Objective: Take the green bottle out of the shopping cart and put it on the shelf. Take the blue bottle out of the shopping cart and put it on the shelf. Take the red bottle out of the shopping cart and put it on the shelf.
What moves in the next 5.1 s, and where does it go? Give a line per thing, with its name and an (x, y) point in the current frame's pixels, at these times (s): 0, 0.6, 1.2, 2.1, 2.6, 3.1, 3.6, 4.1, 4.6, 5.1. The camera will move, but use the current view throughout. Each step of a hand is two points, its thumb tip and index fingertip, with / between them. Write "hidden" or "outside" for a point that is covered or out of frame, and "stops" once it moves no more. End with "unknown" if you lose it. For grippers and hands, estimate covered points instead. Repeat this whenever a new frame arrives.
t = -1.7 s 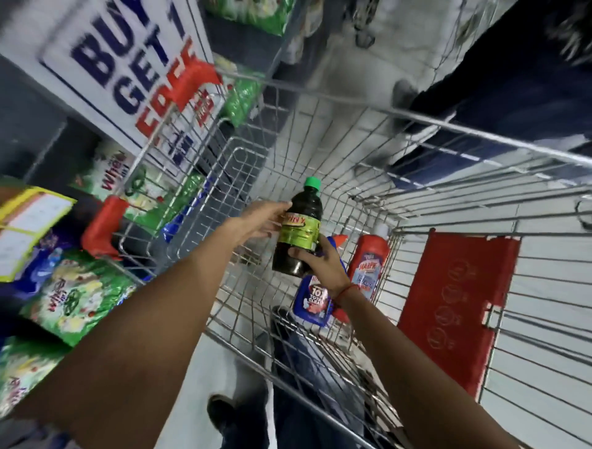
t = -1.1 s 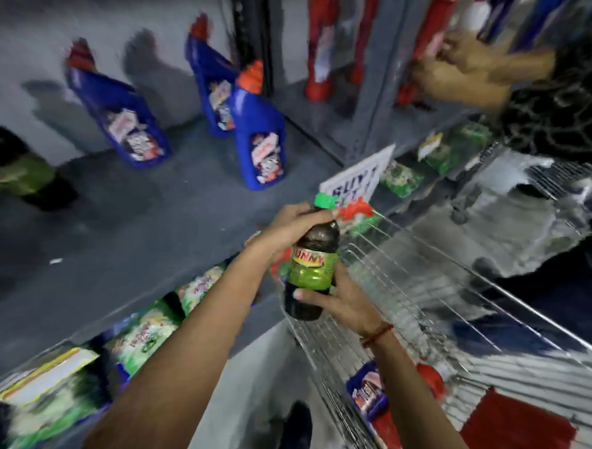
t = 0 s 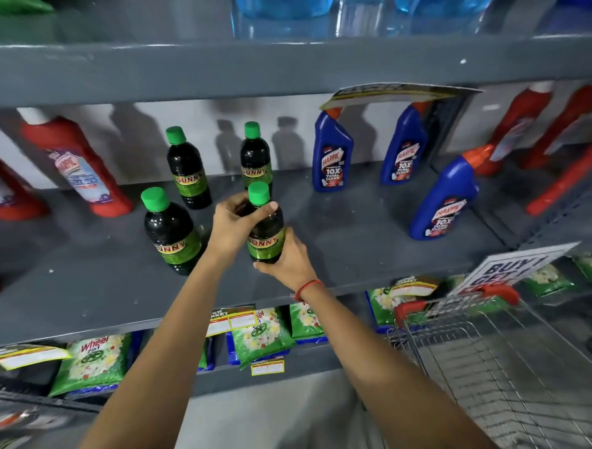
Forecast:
blue Harpic bottle: outside outside outside outside (520, 334) (384, 212) (364, 200) (329, 228) stops
left hand: (274, 205)/(269, 197) (447, 344)/(450, 334) outside outside/(502, 446) (488, 346)/(496, 326) (365, 242)/(365, 214) (346, 232)/(334, 216) (485, 378)/(489, 366) outside outside
right hand: (254, 265)/(274, 235) (507, 375)/(516, 372) outside outside (492, 374)/(518, 355) (373, 249)/(394, 224) (374, 244)/(393, 218) outside outside outside

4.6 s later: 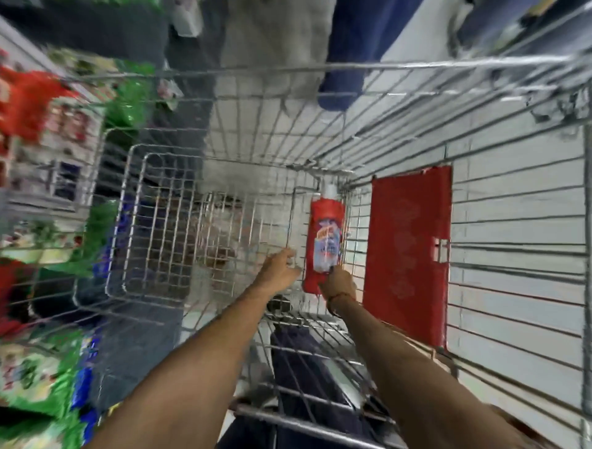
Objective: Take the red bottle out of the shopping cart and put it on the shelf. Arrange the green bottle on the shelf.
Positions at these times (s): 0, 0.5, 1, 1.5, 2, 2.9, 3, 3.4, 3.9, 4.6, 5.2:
red Harpic bottle: (325, 241) (323, 244) (295, 227) (174, 185) outside hidden hidden hidden hidden hidden hidden
left hand: (301, 269)/(293, 254) (323, 262)/(312, 256) (286, 255)/(281, 247) (159, 268)/(158, 245) outside unknown
right hand: (320, 278)/(328, 275) (324, 278)/(332, 269) (286, 276)/(301, 243) (188, 304)/(193, 229) outside unknown

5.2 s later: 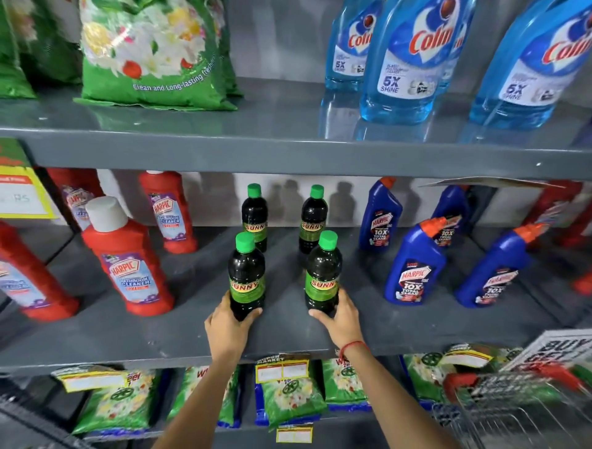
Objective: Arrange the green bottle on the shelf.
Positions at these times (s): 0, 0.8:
left hand: (259, 307)/(237, 293) (343, 323)/(339, 314)
right hand: (308, 310)/(331, 285) (403, 311)/(419, 300)

